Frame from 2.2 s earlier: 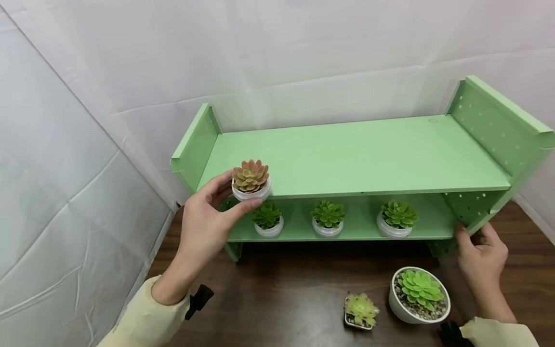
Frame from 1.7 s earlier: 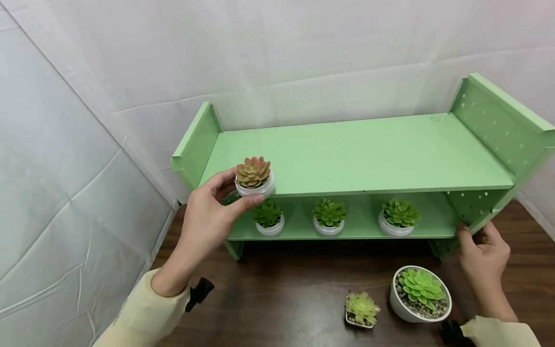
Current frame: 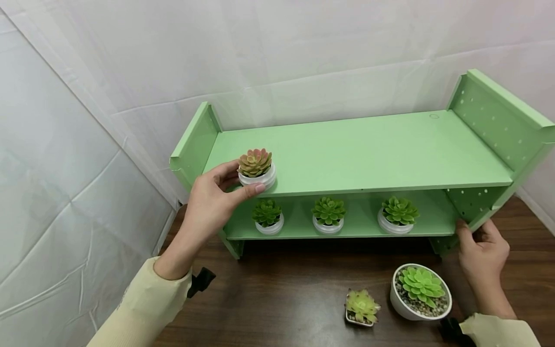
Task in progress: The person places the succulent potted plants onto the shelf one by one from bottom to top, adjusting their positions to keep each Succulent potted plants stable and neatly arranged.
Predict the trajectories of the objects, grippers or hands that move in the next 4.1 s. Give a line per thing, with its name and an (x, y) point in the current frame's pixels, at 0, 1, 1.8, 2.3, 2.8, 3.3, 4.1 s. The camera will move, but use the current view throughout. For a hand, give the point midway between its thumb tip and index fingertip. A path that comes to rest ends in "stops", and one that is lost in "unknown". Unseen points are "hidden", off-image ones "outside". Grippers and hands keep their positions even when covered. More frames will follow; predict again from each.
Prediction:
left hand: (259, 173) (254, 168) (251, 177) (250, 191) (254, 213) (272, 238) (307, 275)

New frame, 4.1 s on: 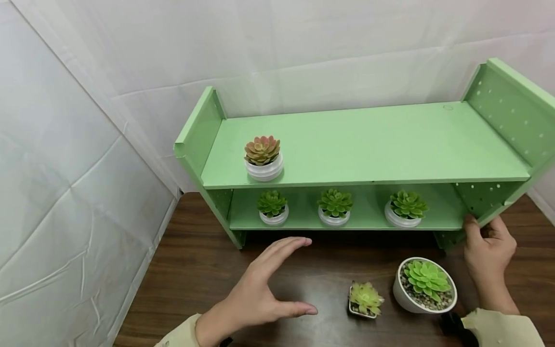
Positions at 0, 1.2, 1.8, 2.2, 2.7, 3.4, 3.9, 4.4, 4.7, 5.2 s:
yellow-green succulent in square white pot: (365, 300) (365, 300) (365, 300) (365, 300) (366, 299) (365, 298) (360, 293) (356, 287) (353, 280) (352, 272)
left hand: (314, 269) (348, 287) (354, 290) (359, 296) (359, 296) (362, 297) (357, 292) (353, 286) (349, 281) (349, 273)

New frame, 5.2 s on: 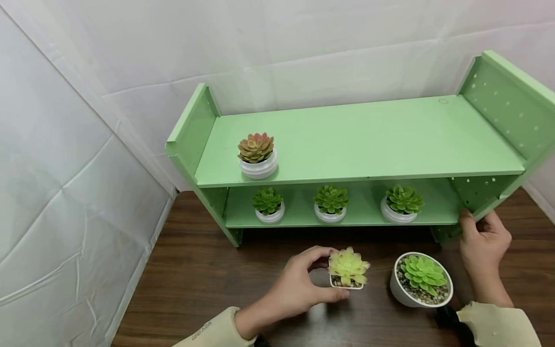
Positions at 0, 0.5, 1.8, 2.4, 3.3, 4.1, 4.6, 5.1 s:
yellow-green succulent in square white pot: (347, 269) (343, 258) (331, 193) (324, 183) (328, 170) (331, 161) (334, 155) (337, 151)
left hand: (345, 269) (344, 258) (327, 198) (324, 188) (330, 173) (329, 161) (328, 155) (333, 149)

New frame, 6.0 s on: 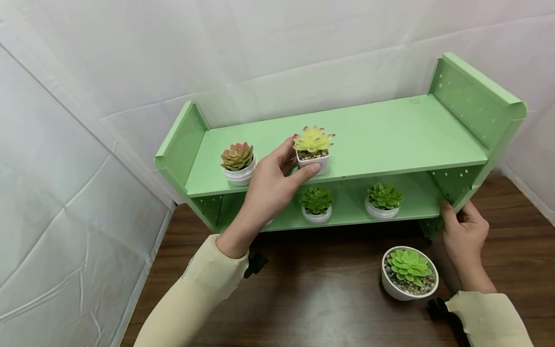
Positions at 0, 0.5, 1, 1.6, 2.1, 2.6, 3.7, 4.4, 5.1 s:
left hand: (308, 149) (303, 157) (300, 160) (300, 158) (302, 180) (316, 208) (379, 263) (388, 263) (401, 269)

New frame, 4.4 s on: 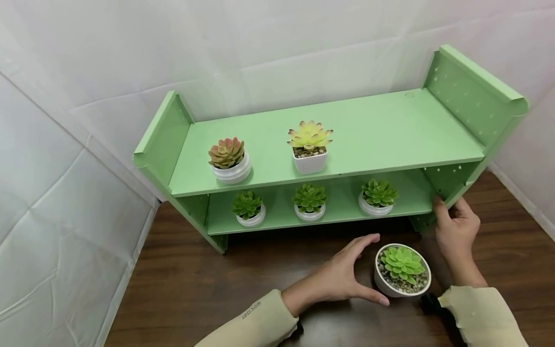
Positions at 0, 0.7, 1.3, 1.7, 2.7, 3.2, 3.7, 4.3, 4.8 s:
green succulent in large white pot with pebbles: (402, 270) (402, 272) (403, 272) (397, 274) (399, 208) (395, 163) (405, 148) (404, 137) (403, 130)
left hand: (382, 261) (394, 266) (396, 268) (390, 269) (392, 211) (391, 168) (401, 151) (402, 138) (400, 129)

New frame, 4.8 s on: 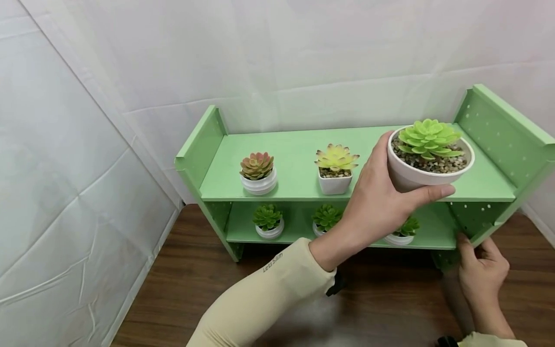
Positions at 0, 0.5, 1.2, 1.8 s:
left hand: (426, 158) (422, 150) (418, 154) (408, 160)

